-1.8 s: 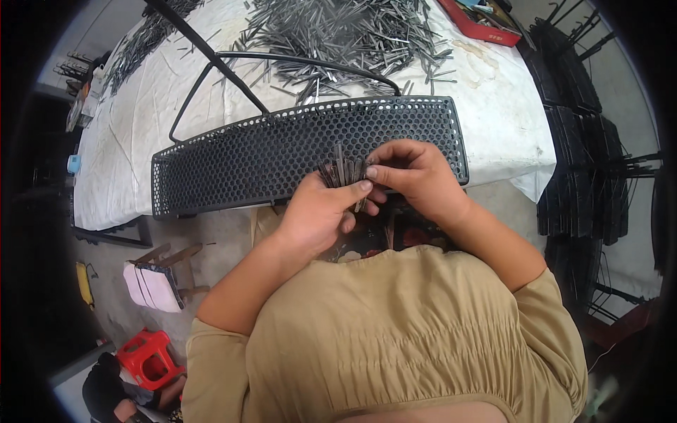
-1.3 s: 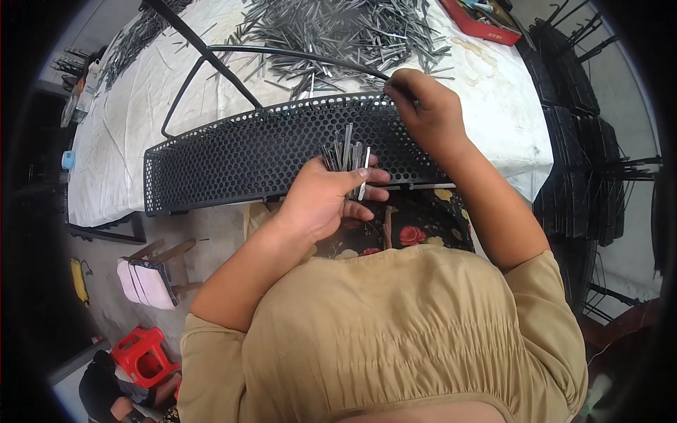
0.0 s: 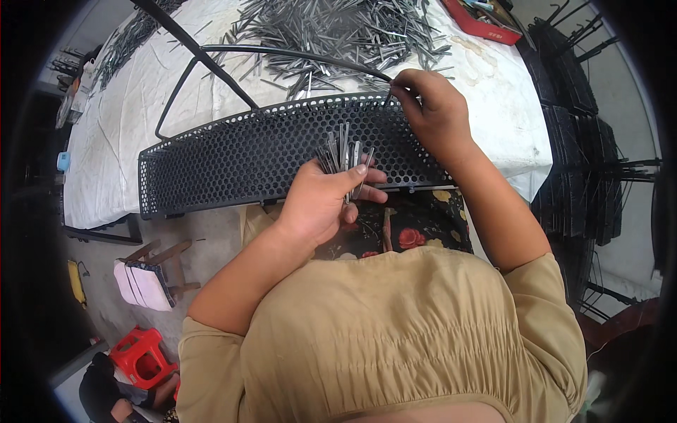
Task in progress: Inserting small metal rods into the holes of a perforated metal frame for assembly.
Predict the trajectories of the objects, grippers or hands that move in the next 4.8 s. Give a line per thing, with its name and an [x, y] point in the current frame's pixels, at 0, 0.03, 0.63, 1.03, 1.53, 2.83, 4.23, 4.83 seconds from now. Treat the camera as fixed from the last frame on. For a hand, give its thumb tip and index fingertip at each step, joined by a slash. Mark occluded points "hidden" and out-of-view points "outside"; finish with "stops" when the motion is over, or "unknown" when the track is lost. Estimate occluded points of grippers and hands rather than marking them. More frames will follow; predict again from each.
bundle of small metal rods: [342, 157] [342, 156] [340, 158] [340, 159] [339, 159] [340, 159] [339, 157] [362, 159]
small metal rod: hidden hidden hidden [393, 113] [407, 94] hidden [406, 90] hidden
left hand: [363, 167]/[367, 161] [363, 167]/[367, 161] [362, 170]/[367, 163] [365, 171]/[371, 167] [366, 172]/[370, 168] [367, 173]/[371, 169] [367, 173]/[369, 166] [381, 163]/[390, 169]
right hand: [398, 89]/[401, 80] [398, 89]/[401, 80] [373, 140]/[371, 130] [409, 102]/[406, 97] [421, 88]/[422, 79] unknown

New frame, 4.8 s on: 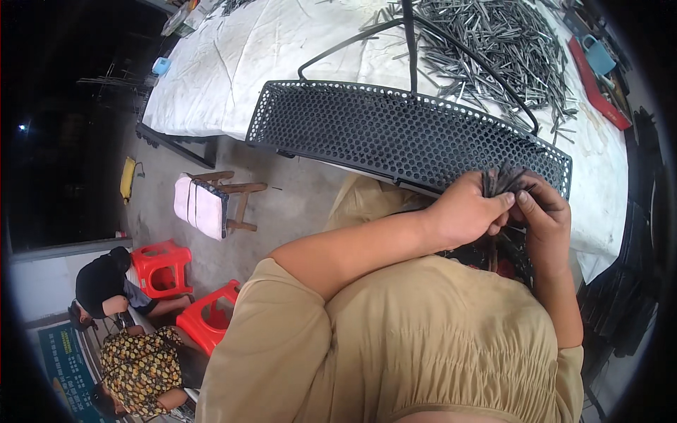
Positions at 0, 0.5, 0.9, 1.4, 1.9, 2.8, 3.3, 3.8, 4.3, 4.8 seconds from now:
bundle of small metal rods: [499, 183] [494, 187] [496, 189] [501, 190] [500, 189] [483, 141] stops
few small metal rods: hidden hidden hidden hidden [530, 188] [564, 153] [563, 152] [564, 154] [553, 147] [553, 149]
left hand: [513, 193]/[518, 202] [510, 199]/[515, 200] [511, 201]/[515, 207] [513, 200]/[513, 218] [511, 199]/[513, 209] [502, 156]/[505, 160] stops
right hand: [519, 194]/[515, 181] [530, 183]/[534, 160] [527, 186]/[528, 170] [525, 187]/[525, 173] [536, 184]/[537, 170] [579, 152]/[581, 144] [575, 151]/[579, 143] [577, 154]/[580, 145] [558, 144]/[559, 132] [558, 146]/[558, 132]

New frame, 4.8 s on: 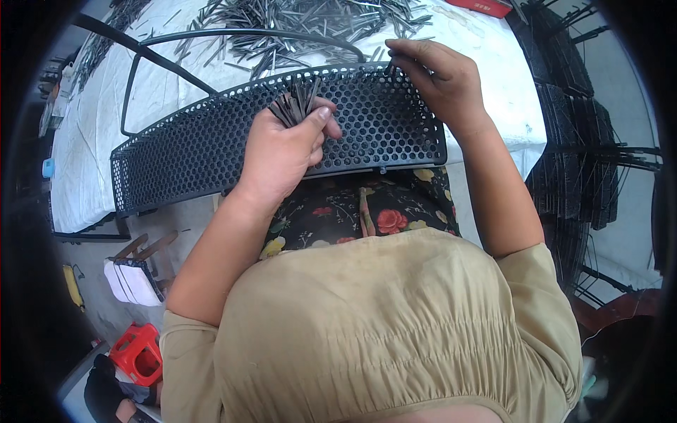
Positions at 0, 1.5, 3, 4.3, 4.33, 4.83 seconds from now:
few small metal rods: [392, 67] [407, 66] [412, 66] hidden hidden hidden
right hand: [399, 60]/[390, 45] [413, 63]/[406, 45] [426, 59]/[418, 47] [422, 57]/[410, 42] [421, 55]/[410, 39] [410, 63]/[409, 56]

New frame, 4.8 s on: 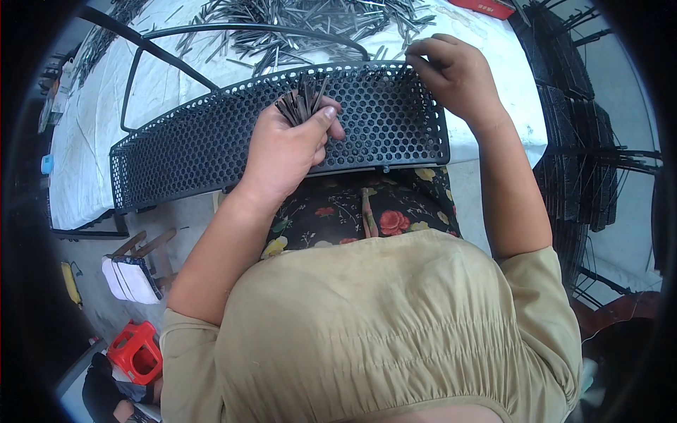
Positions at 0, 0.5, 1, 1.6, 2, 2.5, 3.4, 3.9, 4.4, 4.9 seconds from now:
black perforated metal frame: [256, 132] [256, 132] [256, 132] [256, 132] [256, 126] [260, 127] [430, 113] [437, 108] [431, 102] [431, 102]
bundle of small metal rods: [300, 104] [297, 101] [193, 126] [110, 164] [80, 185] [111, 172] [223, 111] [224, 116] [241, 155] [247, 153]
small metal rod: hidden hidden hidden hidden hidden hidden hidden hidden [262, 135] [269, 64]
right hand: [414, 60]/[414, 53] [424, 47]/[409, 28] [404, 38]/[410, 38] [387, 71]/[380, 59] [443, 97]/[446, 87] [428, 99]/[430, 102] [555, 105]/[556, 108] [560, 102]/[568, 100] [272, 139]/[271, 131] [280, 67]/[283, 49]

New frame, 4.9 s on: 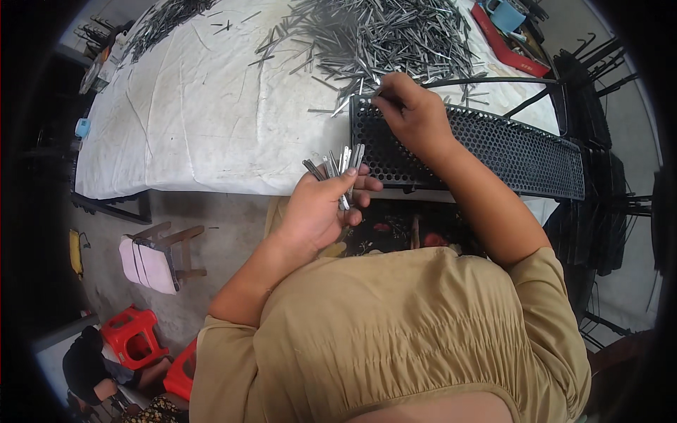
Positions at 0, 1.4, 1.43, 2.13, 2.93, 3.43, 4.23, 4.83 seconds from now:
small metal rod: [369, 96] [382, 105] [381, 105] [373, 107] hidden hidden hidden hidden
small metal rod: hidden hidden hidden hidden hidden [408, 102] [402, 107] [394, 107]
left hand: [355, 170]/[364, 170] [359, 169]/[366, 169] [359, 169]/[366, 169] [358, 168]/[367, 169] [363, 172]/[373, 171] [374, 173]/[382, 175] stops
right hand: [377, 101]/[384, 87] [396, 104]/[399, 99] [397, 105]/[400, 100] [384, 107]/[388, 101] [367, 148]/[363, 140] [411, 102]/[420, 88] [414, 109]/[418, 98] [403, 109]/[401, 99]

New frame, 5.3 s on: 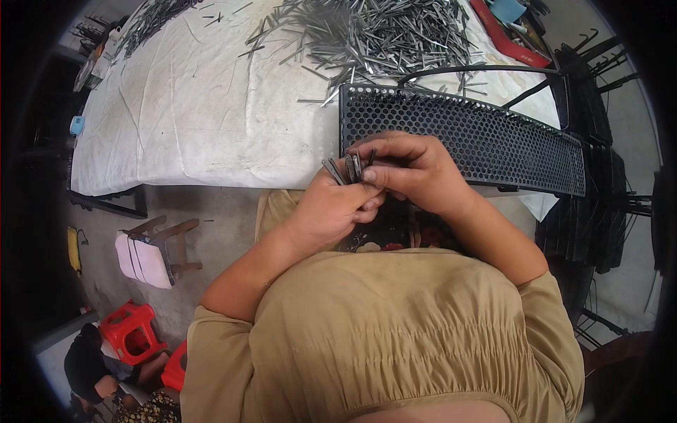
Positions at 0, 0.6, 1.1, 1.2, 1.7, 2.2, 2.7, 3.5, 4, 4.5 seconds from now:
bundle of small metal rods: [347, 170] [366, 165] [365, 172] [367, 168] [368, 171] [369, 171] [370, 173] [368, 174] [368, 175] [376, 175]
small metal rod: hidden [392, 137] [420, 94] [417, 93] [411, 94] [411, 92] [410, 93] [406, 91] [411, 89] [413, 95]
left hand: [382, 179]/[384, 164] [385, 169]/[391, 172] [386, 181]/[390, 180] [388, 182]/[390, 179] [390, 188]/[390, 178] [391, 190]/[389, 179] [391, 192]/[390, 180] [390, 195]/[389, 179] [388, 193]/[391, 178] [386, 184]/[398, 175]
right hand: [367, 172]/[358, 156] [387, 146]/[383, 131] [428, 96]/[430, 86] [425, 95]/[428, 84] [422, 98]/[419, 87] [421, 95]/[419, 87] [421, 95]/[419, 86] [416, 96]/[412, 81] [426, 93]/[423, 83] [423, 97]/[420, 86]

